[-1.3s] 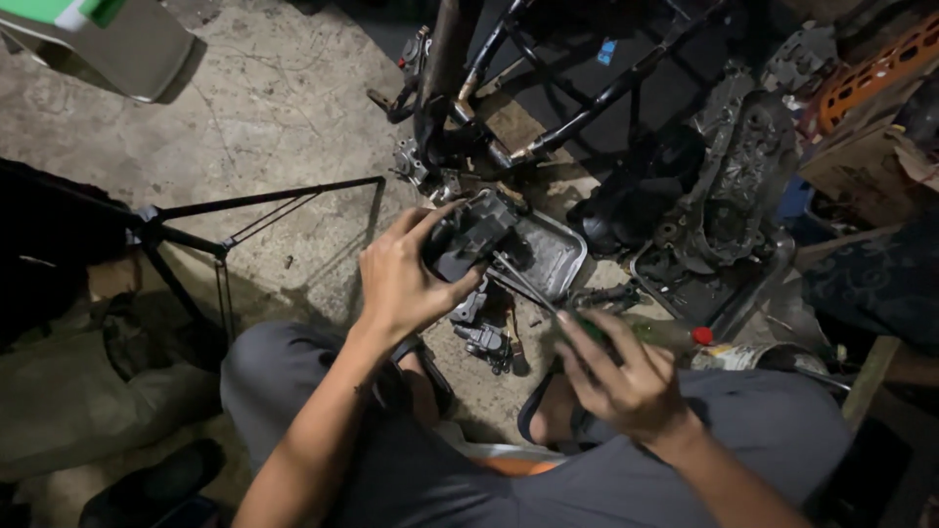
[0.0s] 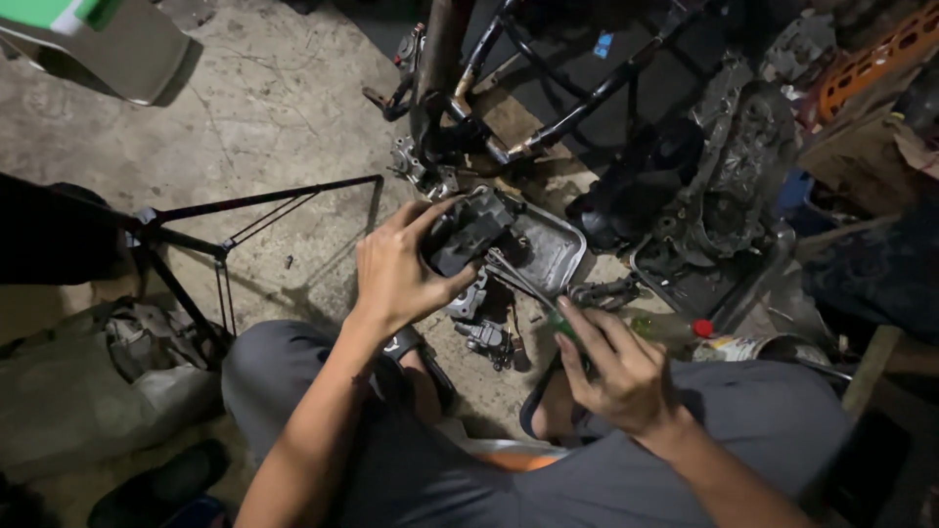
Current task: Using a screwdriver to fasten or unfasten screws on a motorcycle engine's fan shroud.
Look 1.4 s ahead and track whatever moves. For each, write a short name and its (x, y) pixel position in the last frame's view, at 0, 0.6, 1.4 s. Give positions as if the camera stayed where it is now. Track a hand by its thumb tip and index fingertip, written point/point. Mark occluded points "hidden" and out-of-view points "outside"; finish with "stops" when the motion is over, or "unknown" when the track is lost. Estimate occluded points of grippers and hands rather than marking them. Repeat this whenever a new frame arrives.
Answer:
left hand: (474, 264)/(454, 193) (469, 274)/(454, 211) (479, 276)/(468, 207)

